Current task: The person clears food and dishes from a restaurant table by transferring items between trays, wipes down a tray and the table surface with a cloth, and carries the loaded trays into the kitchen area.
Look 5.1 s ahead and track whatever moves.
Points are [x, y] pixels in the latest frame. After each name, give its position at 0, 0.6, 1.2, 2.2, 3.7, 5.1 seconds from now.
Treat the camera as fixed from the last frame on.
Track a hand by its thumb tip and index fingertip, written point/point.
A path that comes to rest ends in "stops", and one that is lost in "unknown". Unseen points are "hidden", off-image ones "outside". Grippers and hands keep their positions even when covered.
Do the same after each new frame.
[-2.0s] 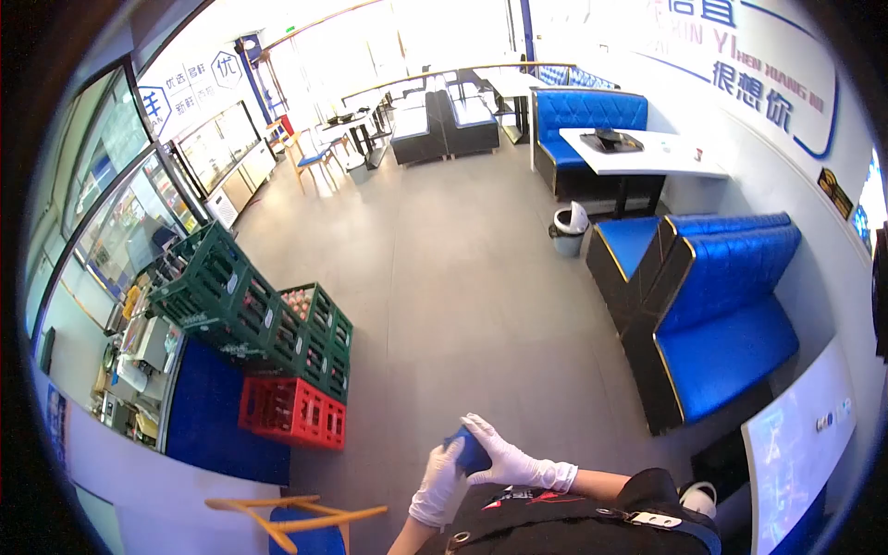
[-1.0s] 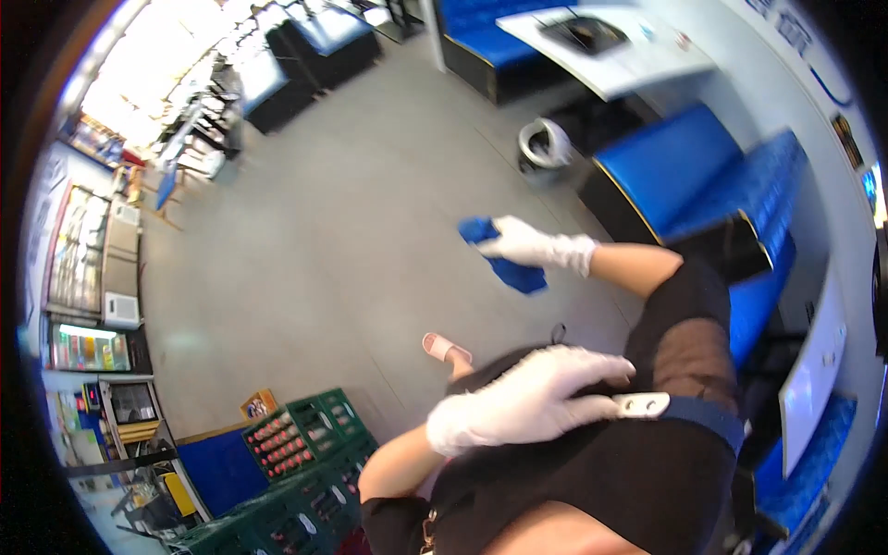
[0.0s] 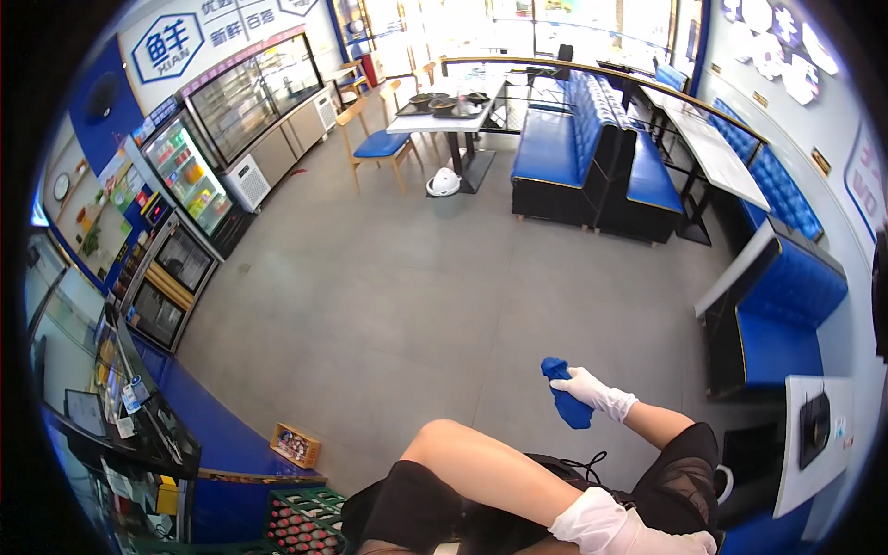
blue cleaning cloth: [566, 394] [474, 254] [459, 163] [440, 149] [424, 212] [494, 86]
left hand: outside [451, 235]/[451, 231] [455, 166]/[458, 160] [437, 144]/[436, 148] [419, 207]/[417, 212] [458, 130]/[457, 133]
right hand: [553, 383]/[555, 387] [473, 239]/[468, 250] [461, 154]/[457, 161] [485, 100]/[486, 102] [442, 179]/[441, 182] [499, 88]/[496, 86]

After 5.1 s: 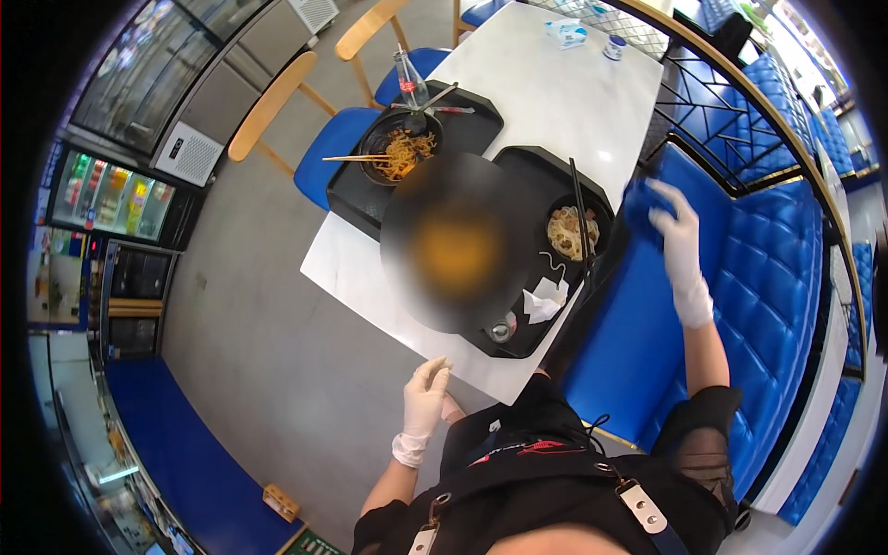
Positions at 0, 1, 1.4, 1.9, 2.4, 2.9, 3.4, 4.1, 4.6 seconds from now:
blue cleaning cloth: [642, 207] [576, 143] stops
glass bottle with red label: [411, 79] [411, 79] [415, 92] [442, 62] [519, 144] [564, 204] [577, 185] [536, 183] [547, 191]
glass bottle with red label: [502, 327] [495, 342] [486, 349] [486, 337] stops
white drinking straw: hidden hidden [419, 56] [446, 3] hidden hidden hidden [451, 274] [444, 259]
left hand: [443, 371]/[444, 358] [518, 361]/[503, 336] [512, 366]/[493, 341] [452, 356]/[438, 323] [428, 197]/[429, 192] [417, 274]/[418, 268] [438, 287]/[440, 281] [428, 294]/[430, 289] [419, 277]/[419, 270]
right hand: [655, 216]/[648, 187] [403, 81]/[421, 56] [404, 77]/[412, 69] [428, 29]/[424, 29] [458, 224]/[461, 211] [493, 248]/[493, 239] [508, 237]/[508, 235] [494, 242]/[497, 238] [476, 246]/[478, 236]

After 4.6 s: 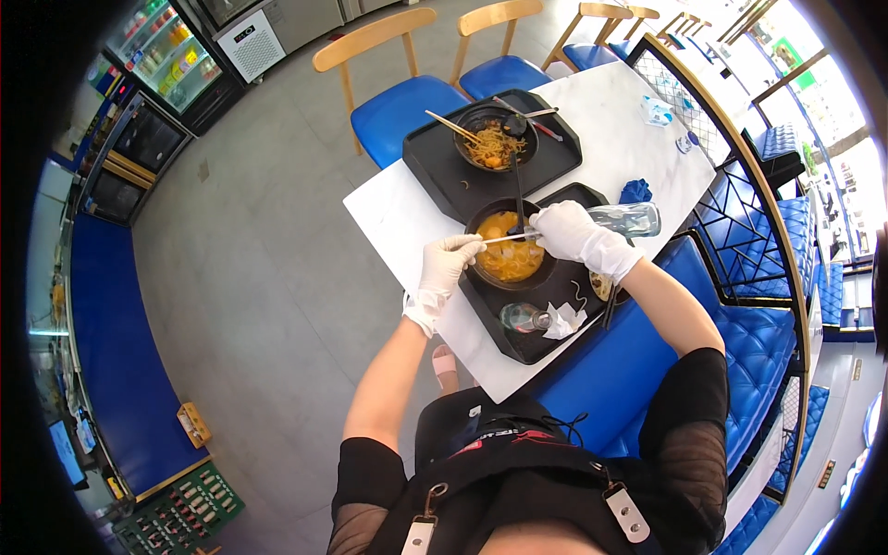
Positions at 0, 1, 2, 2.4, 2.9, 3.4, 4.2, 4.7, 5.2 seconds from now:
glass bottle with red label: [615, 222] [595, 193] stops
glass bottle with red label: [524, 319] [524, 319] [560, 297] [580, 279] [577, 276] [573, 271] [555, 288] [540, 283] [541, 285]
white drinking straw: hidden hidden hidden [556, 223] [514, 248] [508, 255] [557, 237] [560, 254] [564, 273]
left hand: [480, 244]/[481, 239] [536, 214]/[534, 210] [556, 224]/[554, 220] [530, 208]/[530, 205] [496, 235]/[496, 231] [493, 241]/[492, 238] [550, 236]/[547, 233] [484, 268]/[483, 285] [589, 335]/[590, 336]
right hand: [541, 240]/[544, 232] [601, 174]/[602, 163] [539, 291]/[540, 275] [566, 295]/[572, 285] [578, 290]/[589, 283] [574, 287]/[592, 281] [539, 305]/[548, 283] [511, 304]/[536, 267] [653, 251]/[653, 243]

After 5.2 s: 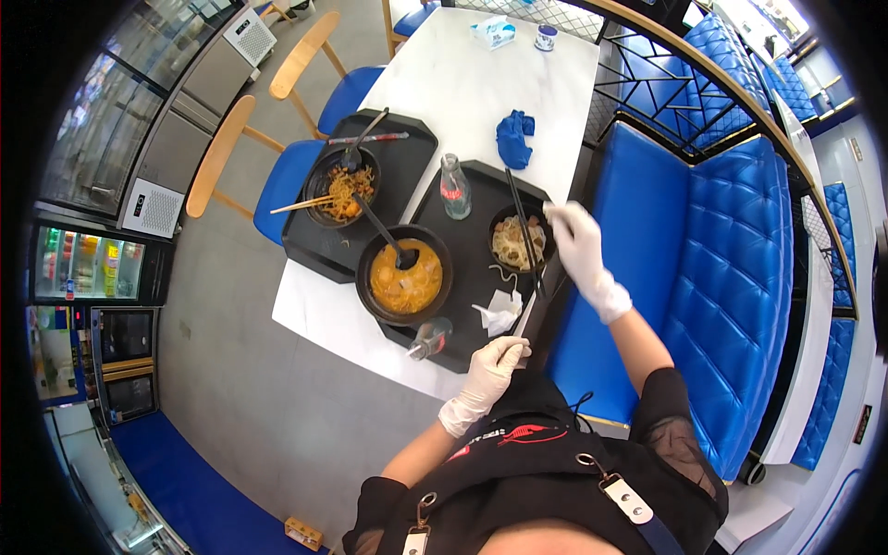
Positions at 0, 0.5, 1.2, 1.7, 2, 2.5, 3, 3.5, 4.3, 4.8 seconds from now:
blue cleaning cloth: [515, 139] [541, 140] [491, 351] [382, 381] [390, 341] stops
glass bottle with red label: [454, 187] [454, 187] [454, 187] [454, 187] [454, 187] [463, 204] [462, 352] outside outside outside
glass bottle with red label: [430, 339] [430, 339] [430, 339] [430, 339] [430, 339] [429, 375] outside outside outside outside
white drinking straw: [415, 351] [415, 351] hidden hidden hidden hidden hidden hidden outside hidden
left hand: [518, 347]/[524, 344] [461, 282]/[506, 268] [478, 362]/[494, 352] [346, 379]/[364, 366] [368, 348]/[341, 343] [447, 370]/[424, 359] outside outside outside outside
right hand: [550, 220]/[545, 211] [549, 147]/[549, 140] [496, 381]/[489, 353] [465, 363]/[454, 342] [478, 198]/[495, 166] [460, 182]/[464, 172] [455, 324]/[446, 298] outside outside outside

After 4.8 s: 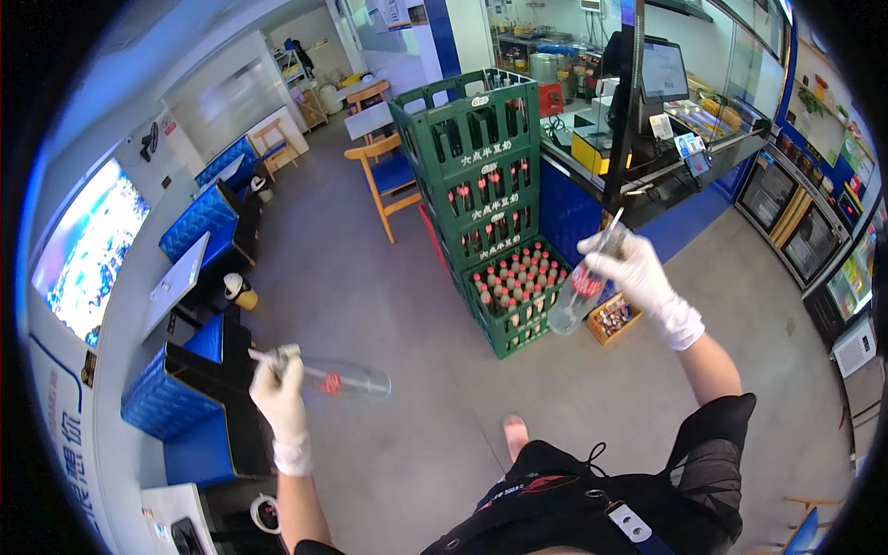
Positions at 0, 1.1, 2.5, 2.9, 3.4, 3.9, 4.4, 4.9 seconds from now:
glass bottle with red label: [584, 284] [499, 68] hidden hidden hidden hidden hidden hidden
glass bottle with red label: [333, 380] [474, 65] hidden hidden hidden hidden hidden hidden
white drinking straw: [610, 229] [518, 43] hidden hidden hidden hidden hidden hidden
white drinking straw: [264, 357] [473, 40] hidden hidden hidden hidden hidden hidden
left hand: [297, 360]/[296, 359] [485, 47]/[479, 49] [527, 60]/[539, 58] [713, 307]/[710, 315] [763, 495]/[756, 494] unknown
right hand: [591, 260]/[590, 249] [504, 53]/[512, 55] [608, 206]/[624, 202] [666, 419]/[684, 419] outside unknown

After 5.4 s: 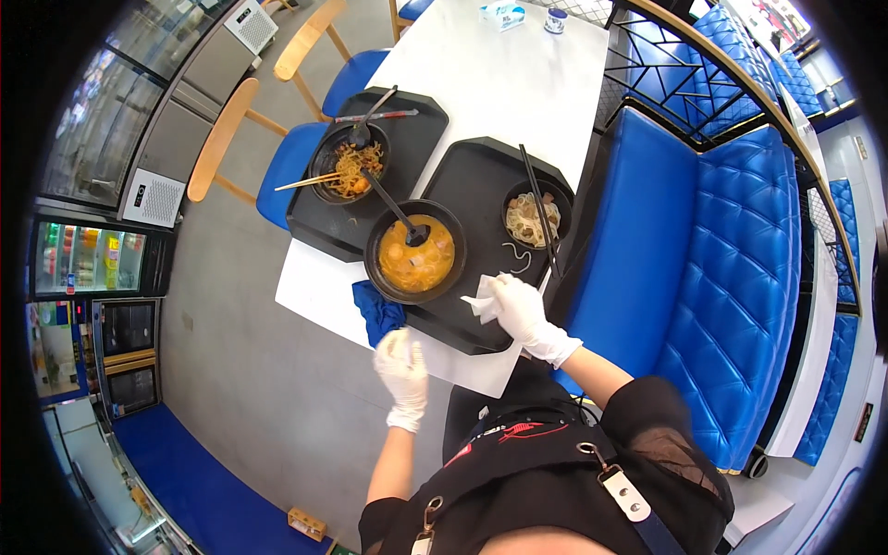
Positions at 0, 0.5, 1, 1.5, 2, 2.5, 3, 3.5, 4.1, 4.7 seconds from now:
crumpled white napkin: [483, 300] [485, 311] [370, 386] hidden hidden hidden hidden hidden hidden hidden
pair of black chopsticks: [540, 210] [540, 210] [540, 210] [540, 210] [540, 210] [536, 228] [539, 207] [547, 169] [506, 182] [428, 125]
loose noodle strand: [518, 257] [509, 249] [523, 281] [523, 298] [519, 232] hidden hidden hidden hidden hidden
left hand: [422, 344]/[406, 329] [483, 332]/[484, 326] [382, 393]/[380, 391] [410, 353]/[412, 347] [390, 394]/[393, 393] [354, 339]/[349, 333] [495, 257]/[490, 251] [510, 267]/[506, 262] [510, 268]/[495, 263] [342, 267]/[348, 269]
right hand: [493, 294]/[495, 287] [521, 261]/[523, 258] [542, 286]/[539, 284] [543, 306]/[536, 298] [540, 231]/[537, 226] [555, 235]/[537, 227] [543, 214]/[546, 211] [553, 191]/[553, 187] [508, 225]/[508, 221] [405, 129]/[390, 129]

